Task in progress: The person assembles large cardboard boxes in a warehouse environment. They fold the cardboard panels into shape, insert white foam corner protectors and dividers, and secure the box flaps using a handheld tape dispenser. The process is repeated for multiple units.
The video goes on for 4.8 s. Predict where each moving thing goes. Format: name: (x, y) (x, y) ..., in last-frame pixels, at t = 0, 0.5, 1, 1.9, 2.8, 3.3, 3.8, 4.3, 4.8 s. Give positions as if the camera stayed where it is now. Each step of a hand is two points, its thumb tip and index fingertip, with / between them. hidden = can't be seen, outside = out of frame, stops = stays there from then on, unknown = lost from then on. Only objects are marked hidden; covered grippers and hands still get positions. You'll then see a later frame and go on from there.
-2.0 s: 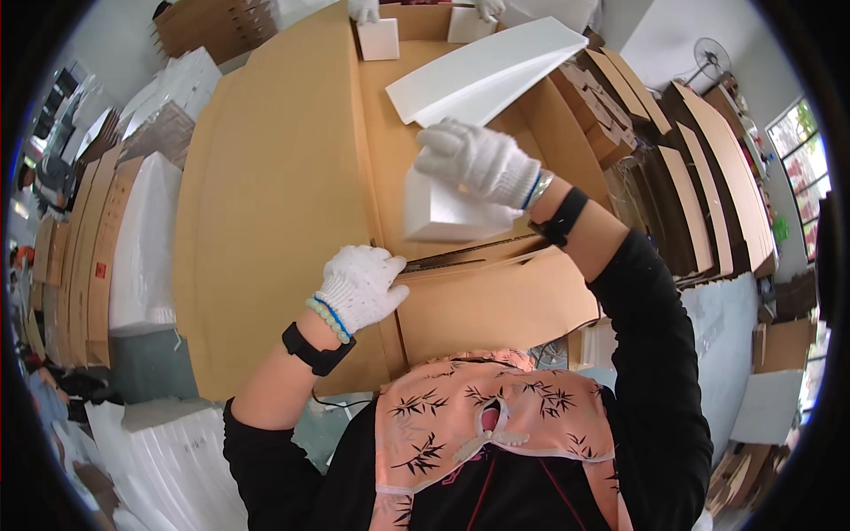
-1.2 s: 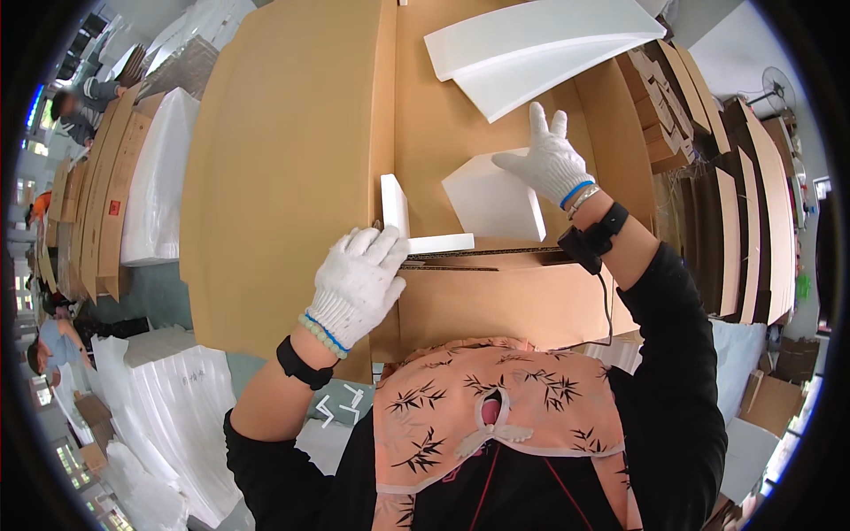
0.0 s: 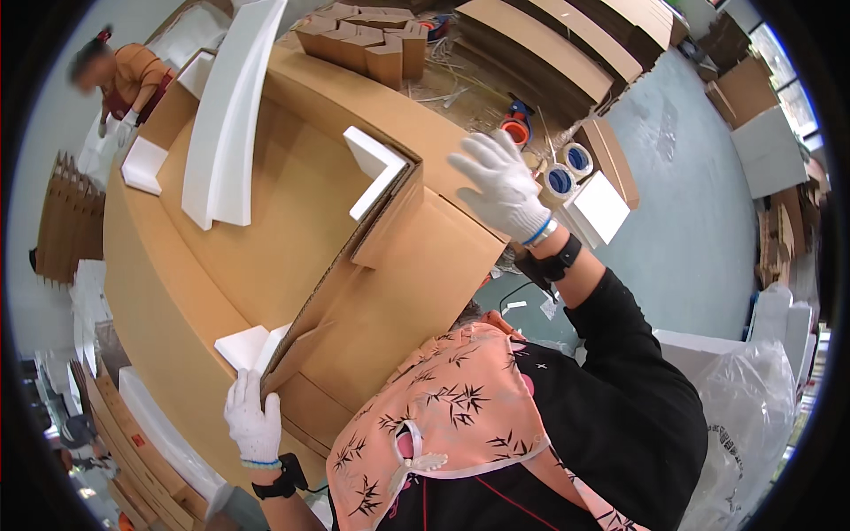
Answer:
small square foam pad: (598, 208) (601, 203) (640, 192) (321, 271) (280, 319) stops
long creased cardboard insert: hidden hidden hidden hidden (556, 1) (556, 9) outside (160, 389) (151, 404)
large cardboard box: (272, 246) (280, 210) (276, 235) (243, 250) (230, 227) (239, 190) (221, 219) (260, 439) (260, 439)
left hand: (270, 400)/(251, 375) (261, 412)/(245, 385) (268, 405)/(251, 379) (293, 371)/(274, 350) (272, 427)/(254, 411) (285, 414)/(263, 398) (213, 412)/(199, 395) (136, 429)/(121, 385) (141, 414)/(140, 400)
right hand: (467, 191)/(456, 161) (605, 229)/(607, 240) (643, 225)/(636, 228) (363, 227)/(352, 223) (413, 125)/(405, 95) (611, 88)/(611, 84) (616, 59)/(612, 47) (507, 186)/(503, 185) (444, 196)/(363, 163)

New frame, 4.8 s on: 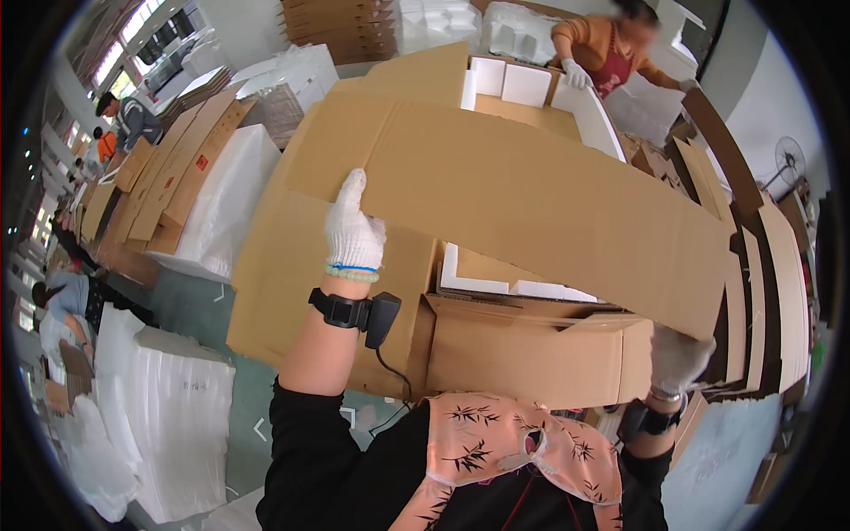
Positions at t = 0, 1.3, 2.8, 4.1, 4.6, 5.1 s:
long creased cardboard insert: (531, 212) (562, 311) (543, 316) (543, 316) (543, 316) hidden
large white foam sheet: hidden outside (172, 511) (543, 181) (517, 188) (553, 178)
large cardboard box: (445, 299) (507, 215) (516, 268) (476, 191) (454, 192) (497, 184)
left hand: (358, 170)/(362, 165) (464, 259)/(462, 225) (238, 521)/(242, 508) (510, 297)/(499, 291) (310, 415)/(305, 403) (328, 378)/(328, 376)
right hand: (713, 338)/(698, 292) (597, 293)/(593, 290) (365, 468)/(350, 427) (567, 282)/(537, 262) (529, 295)/(528, 286) (578, 262)/(567, 254)

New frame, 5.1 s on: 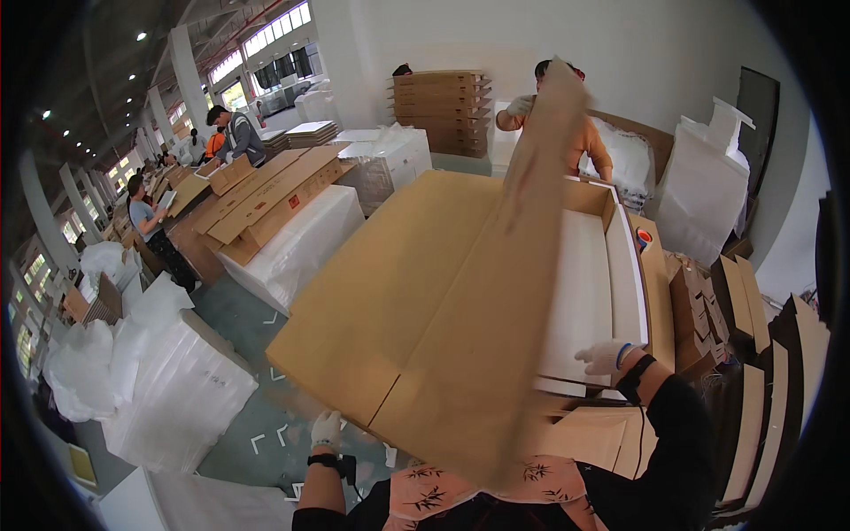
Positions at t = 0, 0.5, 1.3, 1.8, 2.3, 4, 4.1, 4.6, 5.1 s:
large cardboard box: (379, 299) (369, 316) (411, 321) (398, 324) (406, 299) (548, 339) (554, 342) (544, 340) (546, 359)
left hand: (336, 414)/(337, 414) (349, 410)/(350, 405) (338, 407)/(345, 411) (314, 380)/(314, 379) (264, 337)/(263, 325) (461, 368)/(443, 379) (469, 368)/(456, 375) (458, 368)/(447, 371) (448, 388)/(454, 347)
right hand: (589, 373)/(582, 365) (621, 508)/(637, 493) (411, 448)/(411, 420) (437, 392)/(445, 392) (461, 402)/(467, 397) (643, 437)/(661, 437) (648, 432)/(664, 432) (634, 433)/(636, 426) (600, 436)/(608, 429)

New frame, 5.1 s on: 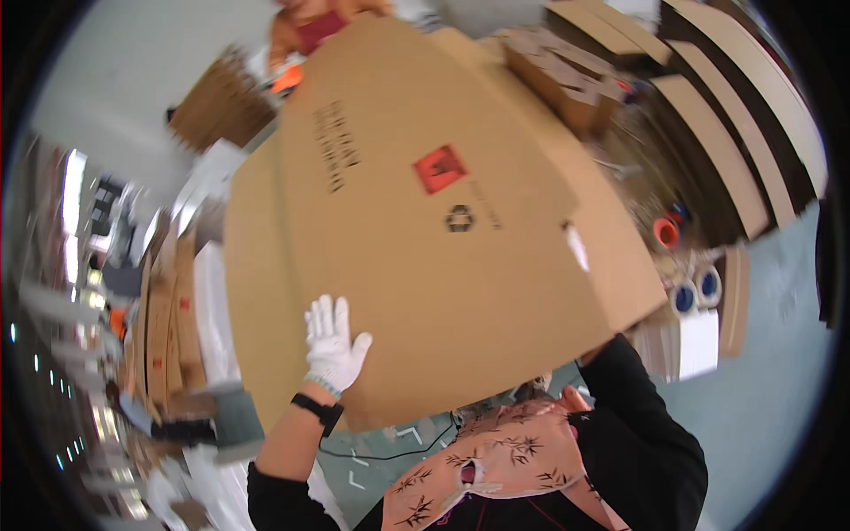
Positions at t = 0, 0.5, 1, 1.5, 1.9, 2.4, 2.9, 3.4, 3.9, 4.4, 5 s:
large cardboard box: (425, 239) (413, 232) (415, 241) (446, 256) (422, 293) (408, 305) (401, 298) (420, 273) (384, 210) (364, 207) (377, 207)
orange and blue tape dispenser: (668, 228) (670, 234) (573, 194) (477, 260) (401, 309) (329, 353) (351, 373) (564, 439) (671, 226) hidden hidden
left hand: (365, 339)/(335, 302) (349, 337)/(334, 291) (345, 340)/(334, 293) (367, 338)/(352, 289) (330, 317)/(345, 279) (347, 326)/(360, 290) (360, 321)/(370, 283) (343, 315)/(346, 276) (352, 412)/(321, 398) (281, 436)/(270, 435) (313, 424)/(319, 427)
right hand: (552, 263)/(556, 249) (671, 244)/(685, 245) (581, 183)/(566, 170) (546, 337)/(535, 326) (522, 318)/(529, 307) (328, 353)/(338, 333) (367, 360)/(368, 345) (594, 427)/(585, 424) (669, 236)/(674, 222) (646, 175)/(651, 161) (622, 135)/(624, 113)

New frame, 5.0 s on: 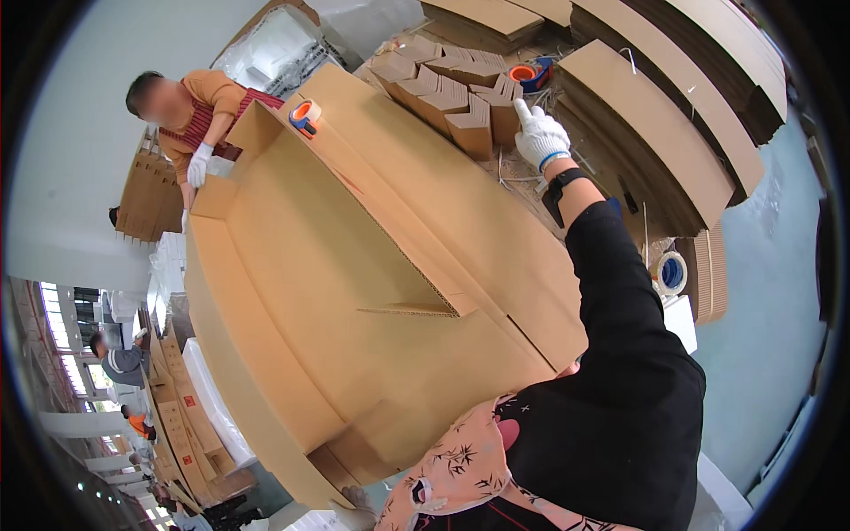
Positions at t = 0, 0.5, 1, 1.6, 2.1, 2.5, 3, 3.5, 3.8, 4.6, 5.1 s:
large cardboard box: (312, 285) (316, 289) (313, 291) (293, 323) (283, 341) (276, 338) (288, 357) (310, 306) (317, 290) (314, 290) (317, 296)
cardboard corner protector: hidden hidden (417, 255) (361, 294) (308, 439) (312, 431) (320, 436) stops
cardboard corner protector: hidden hidden (423, 248) (424, 218) (343, 395) (347, 376) (351, 356) (431, 294) (442, 322) stops
rectangular cardboard strip: (651, 126) (651, 126) (651, 126) (651, 126) (651, 126) (651, 126) (651, 126) (651, 126) (651, 126) (652, 122) (612, 56)
left hand: (336, 491)/(343, 488) (294, 436)/(275, 424) (401, 332)/(391, 329) (308, 430)/(285, 422) (321, 425)/(294, 420) (324, 424)/(293, 412) (322, 429)/(293, 413) (327, 446)/(319, 443) (318, 445)/(311, 442) (319, 446)/(312, 444) (312, 448)/(299, 438)
right hand: (526, 134)/(522, 104) (535, 134)/(539, 127) (439, 270)/(444, 266) (424, 232)/(434, 246) (314, 422)/(332, 402) (316, 406)/(334, 383) (334, 354)/(329, 344) (432, 350)/(428, 328) (666, 189)/(701, 173) (698, 198)/(718, 190) (692, 157)/(695, 133)

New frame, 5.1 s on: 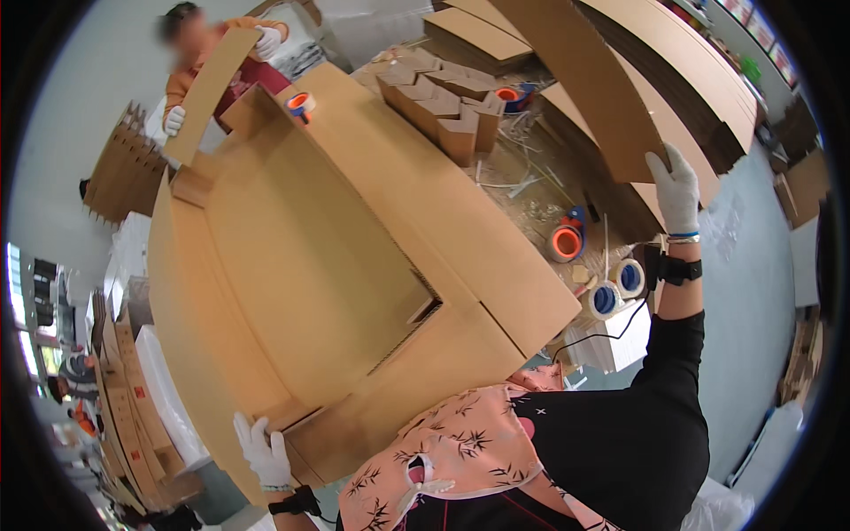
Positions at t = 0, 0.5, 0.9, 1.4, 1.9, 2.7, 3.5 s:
large cardboard box: (299, 265) (226, 283) (226, 283) (288, 284) (382, 252) stops
rectangular cardboard strip: (591, 80) (294, 372) (251, 362) (333, 386) hidden hidden hidden
left hand: (274, 434)/(260, 423) (205, 410)/(208, 391) (230, 409)/(234, 394) (300, 420)/(280, 406) (290, 399)/(272, 382) (271, 341)/(257, 331) (273, 366)/(258, 346)
right hand: (651, 160)/(654, 143) (370, 343)/(311, 287) (337, 324)/(292, 329) (384, 342)/(371, 339) (589, 476)/(596, 466) unknown

